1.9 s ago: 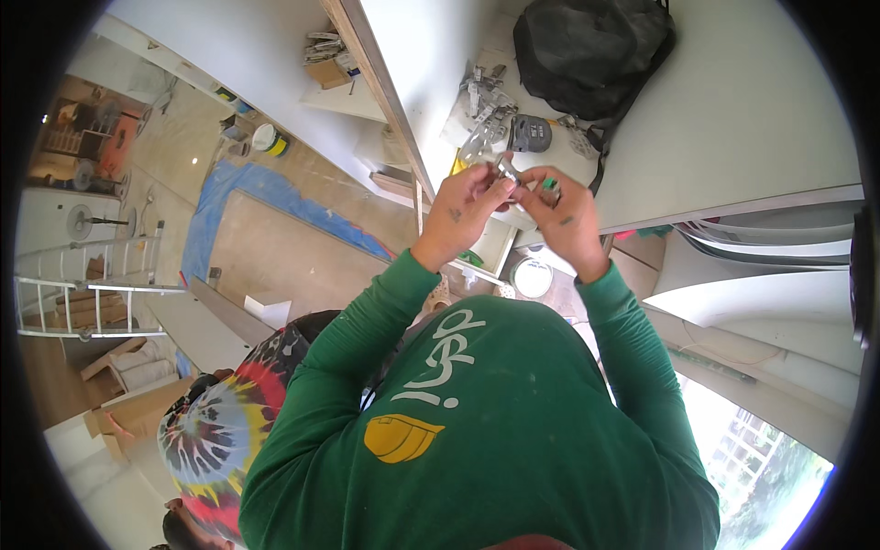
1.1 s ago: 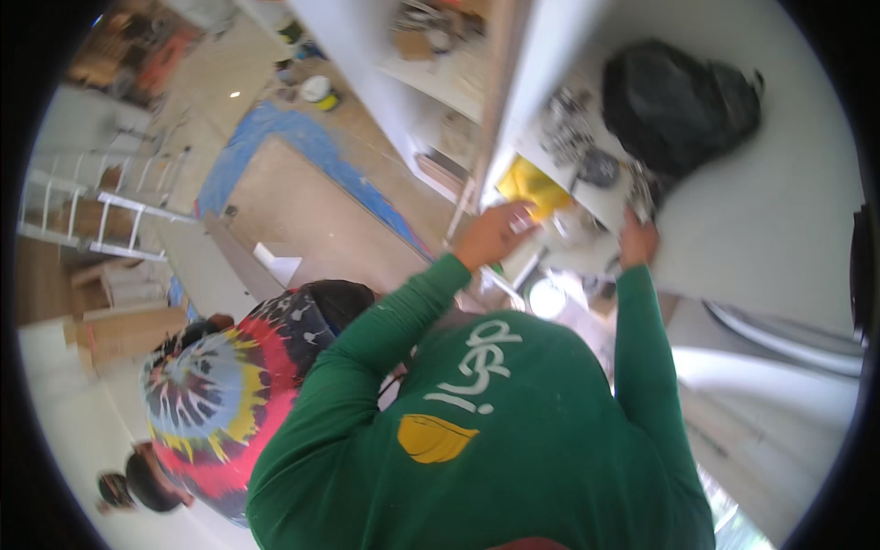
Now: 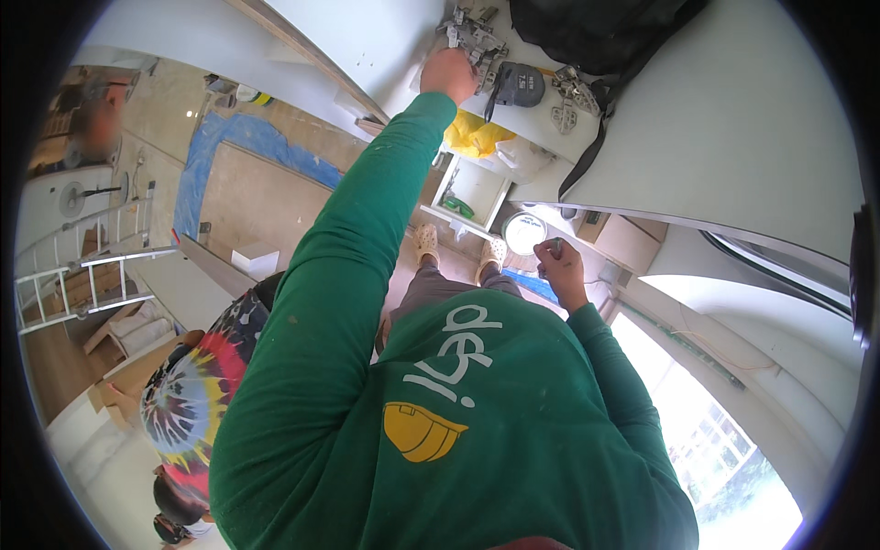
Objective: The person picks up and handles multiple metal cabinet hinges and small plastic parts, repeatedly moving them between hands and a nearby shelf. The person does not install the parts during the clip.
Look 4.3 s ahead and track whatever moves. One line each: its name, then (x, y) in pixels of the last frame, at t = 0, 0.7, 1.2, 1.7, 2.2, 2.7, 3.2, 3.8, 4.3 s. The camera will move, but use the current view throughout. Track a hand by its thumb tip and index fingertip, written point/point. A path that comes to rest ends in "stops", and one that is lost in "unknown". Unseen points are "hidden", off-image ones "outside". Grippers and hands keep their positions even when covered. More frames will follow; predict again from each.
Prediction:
metal hinge with green tip: (554, 250) (541, 236) (541, 217) (468, 268) (466, 329) (498, 340) (486, 301) (476, 295) (475, 291)
metal cabinet hinge: (474, 62) (475, 54) (429, 174) (449, 291) (455, 324) (489, 336) (478, 300) (470, 293) (465, 286)
metal hinge mounting plate: hidden hidden hidden hidden hidden hidden hidden (454, 189) (466, 211)
left hand: (473, 71)/(465, 59) (472, 70)/(465, 64) (426, 170)/(429, 166) (458, 271)/(465, 275) (457, 312)/(466, 317) (492, 327)/(499, 333) (483, 291)/(488, 297) (478, 287)/(476, 287) (472, 275)/(473, 275)
right hand: (536, 249)/(539, 251) (535, 246)/(532, 228) (534, 204)/(528, 205) (464, 283)/(456, 262) (486, 188)/(488, 186) (500, 153)/(497, 152) (457, 200)/(451, 189) (457, 195)/(453, 187) (470, 210)/(462, 205)

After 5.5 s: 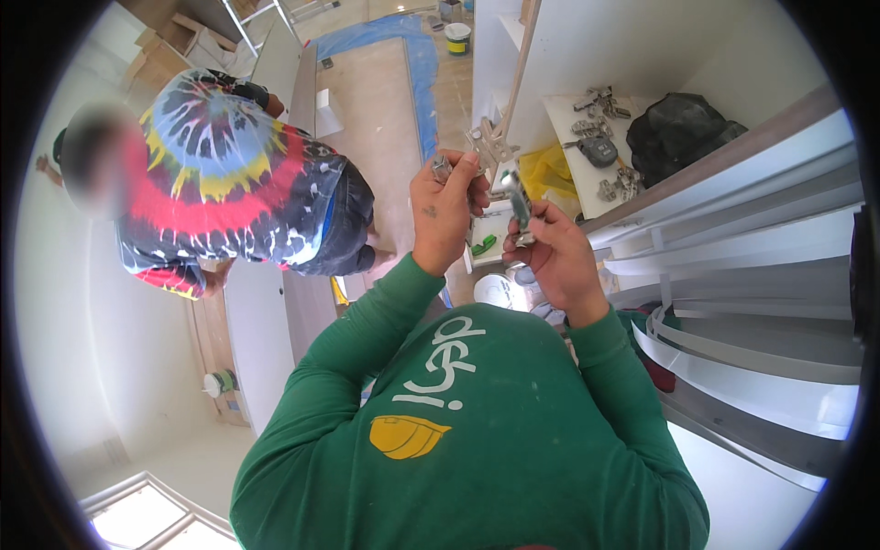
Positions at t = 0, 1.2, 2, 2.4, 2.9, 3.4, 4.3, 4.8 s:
metal hinge with green tip: (516, 203) (540, 213) (548, 235) (552, 244) (550, 239) (543, 233) (533, 241) (530, 240)
metal cabinet hinge: (454, 162) (492, 220) (510, 247) (523, 261) (523, 248) (499, 223) (488, 235) (481, 236)
metal hinge mounting plate: (521, 227) (532, 244) (537, 262) (537, 262) (537, 261) (536, 260) (528, 264) (519, 261)
left hand: (470, 157)/(473, 169) (526, 208)/(521, 216) (533, 246)/(517, 240) (540, 261)/(521, 251) (542, 262)/(523, 241) (540, 255)/(537, 202) (527, 267)/(529, 207) (520, 257)/(518, 210)
right hand: (531, 221)/(519, 210) (549, 238)/(539, 193) (557, 246)/(536, 206) (567, 246)/(535, 210) (568, 239)/(531, 206) (563, 232)/(531, 210) (552, 241)/(523, 216) (546, 248)/(523, 222)

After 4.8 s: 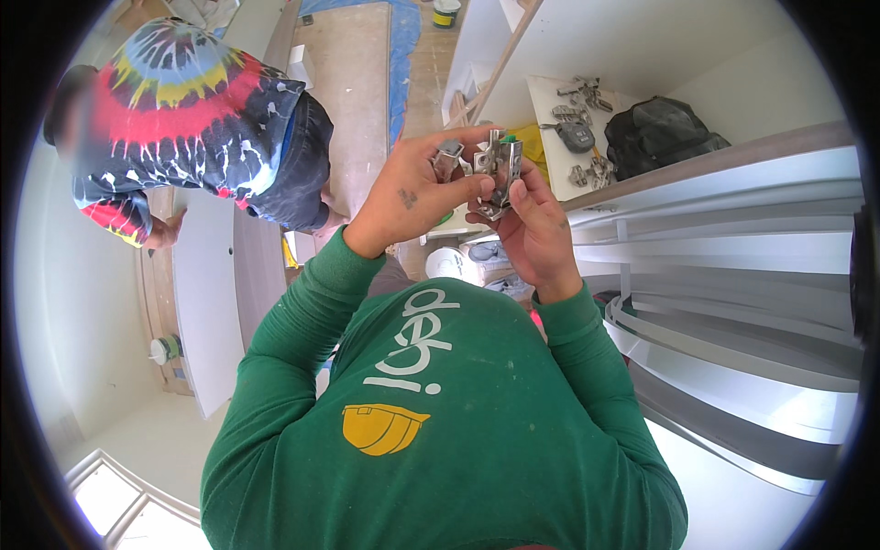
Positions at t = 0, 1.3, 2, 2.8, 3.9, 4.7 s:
metal hinge with green tip: (502, 170) (502, 179) (506, 195) (509, 193) (507, 199) (515, 199)
metal cabinet hinge: (448, 158) (452, 173) (464, 191) (471, 197) (481, 214) (454, 201)
metal hinge mounting plate: (488, 192) (486, 198) (498, 224) hidden hidden (507, 219)
left hand: (490, 185)/(492, 137) (489, 188)/(493, 161) (492, 208)/(495, 181) (501, 211)/(498, 186) (483, 226)/(500, 179) (481, 207)/(477, 198)
right hand: (521, 179)/(495, 155) (513, 193)/(496, 161) (523, 207)/(497, 172) (519, 210)/(488, 178) (519, 207)/(496, 171) (532, 203)/(510, 181)

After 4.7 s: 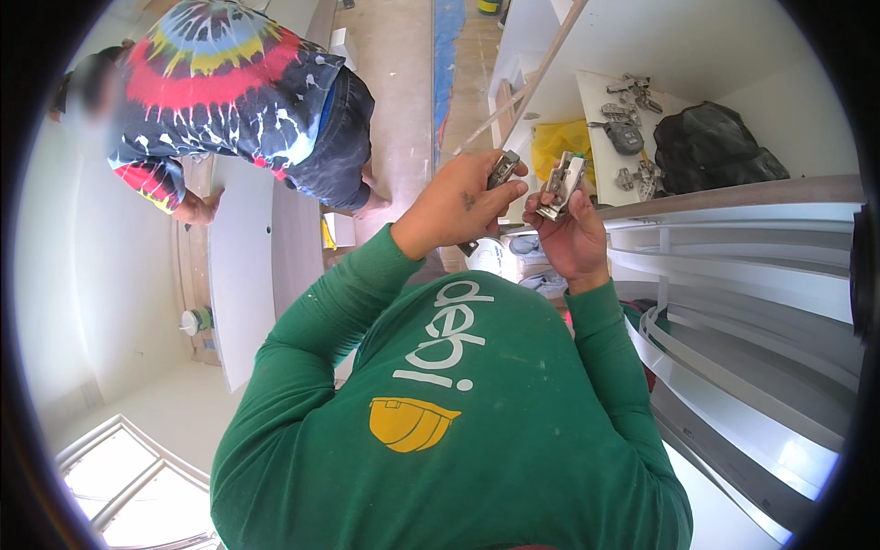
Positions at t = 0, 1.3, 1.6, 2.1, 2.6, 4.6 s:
metal hinge with green tip: (561, 186) (567, 195) (566, 196) (567, 186) (559, 186) (482, 209)
metal cabinet hinge: (496, 181) (481, 189) (479, 200) (492, 184) (466, 177) (455, 233)
metal hinge mounting plate: (551, 206) (557, 213) (557, 215) (561, 205) (553, 206) (477, 190)
left hand: (524, 189)/(521, 181) (476, 147)/(481, 200) (483, 151)/(485, 202) (483, 124)/(516, 160) (464, 121)/(484, 154) (470, 211)/(471, 220)
right hand: (579, 192)/(556, 167) (582, 205)/(563, 176) (582, 207)/(563, 180) (588, 190)/(561, 168) (583, 188)/(552, 165) (478, 216)/(492, 193)

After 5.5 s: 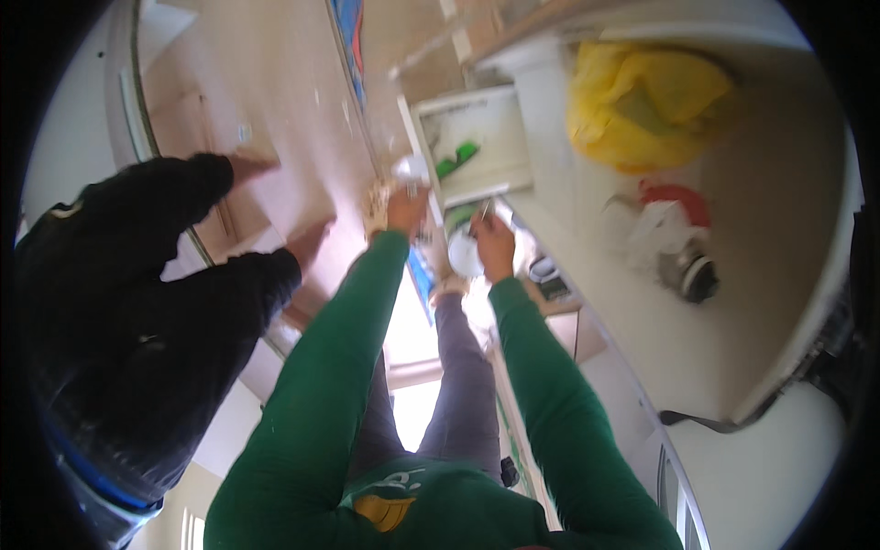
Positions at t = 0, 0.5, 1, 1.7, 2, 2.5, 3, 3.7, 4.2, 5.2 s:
metal hinge with green tip: (484, 216) (439, 302) (393, 301) (304, 275) (164, 275) (127, 183) (729, 5) hidden hidden hidden
metal cabinet hinge: (411, 190) (414, 315) (371, 272) (273, 217) (130, 190) (122, 76) hidden hidden hidden hidden
metal hinge mounting plate: (469, 365) (447, 109) stops
left hand: (431, 188)/(427, 196) (443, 270)/(444, 273) (368, 214)/(415, 215) (292, 155)/(312, 147) (139, 88)/(163, 90) unknown
right hand: (473, 218)/(474, 219) (431, 320)/(443, 277) (531, 418)/(584, 341) unknown

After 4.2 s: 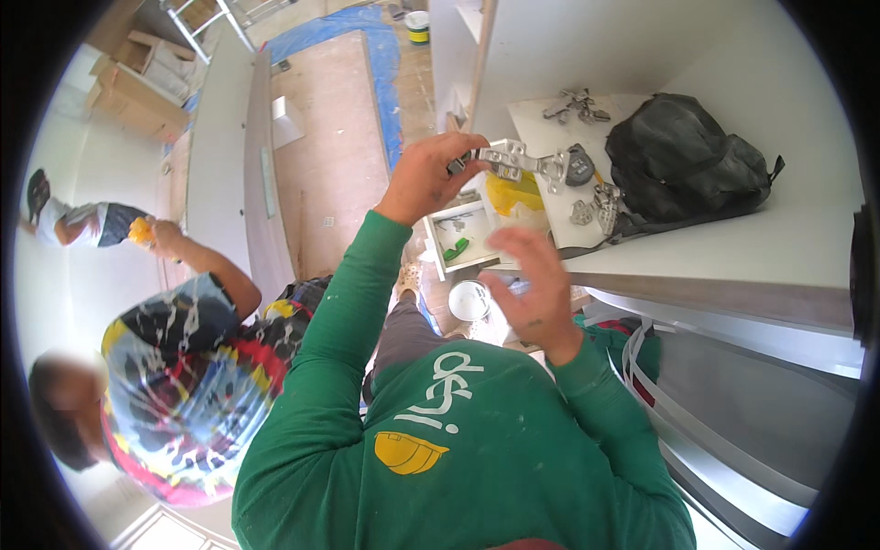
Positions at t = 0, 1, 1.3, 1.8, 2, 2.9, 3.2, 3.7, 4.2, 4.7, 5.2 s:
metal hinge with green tip: (470, 159) (443, 297) (466, 313) (454, 300) (447, 290) (439, 289) (467, 327) (474, 337) (384, 251) (396, 233) (401, 269)
metal cabinet hinge: (492, 159) (476, 319) (485, 344) (470, 329) (467, 320) (451, 302) (449, 342) (456, 352) (372, 239) (387, 226) (381, 256)
metal cabinet hinge: (539, 165) (453, 403) (452, 398) (439, 386) (433, 380) (451, 358) (454, 385) (463, 380) (376, 263) (324, 226) (314, 342)
left hand: (482, 166)/(482, 146) (490, 312)/(462, 276) (499, 325)/(462, 290) (472, 301)/(471, 268) (461, 289)/(466, 259) (449, 281)/(442, 276) (462, 309)/(459, 310) (457, 321)/(457, 321) (365, 219)/(375, 220) (367, 195)/(383, 197) (353, 230)/(369, 223)
right hand: (487, 278)/(493, 243) (487, 296)/(468, 269) (495, 298)/(477, 246) (475, 279)/(451, 259) (462, 271)/(444, 252) (455, 281)/(457, 254) (476, 306)/(480, 295) (482, 320)/(486, 311) (517, 104)/(510, 100) (571, 103)/(576, 95) (414, 253)/(408, 230)

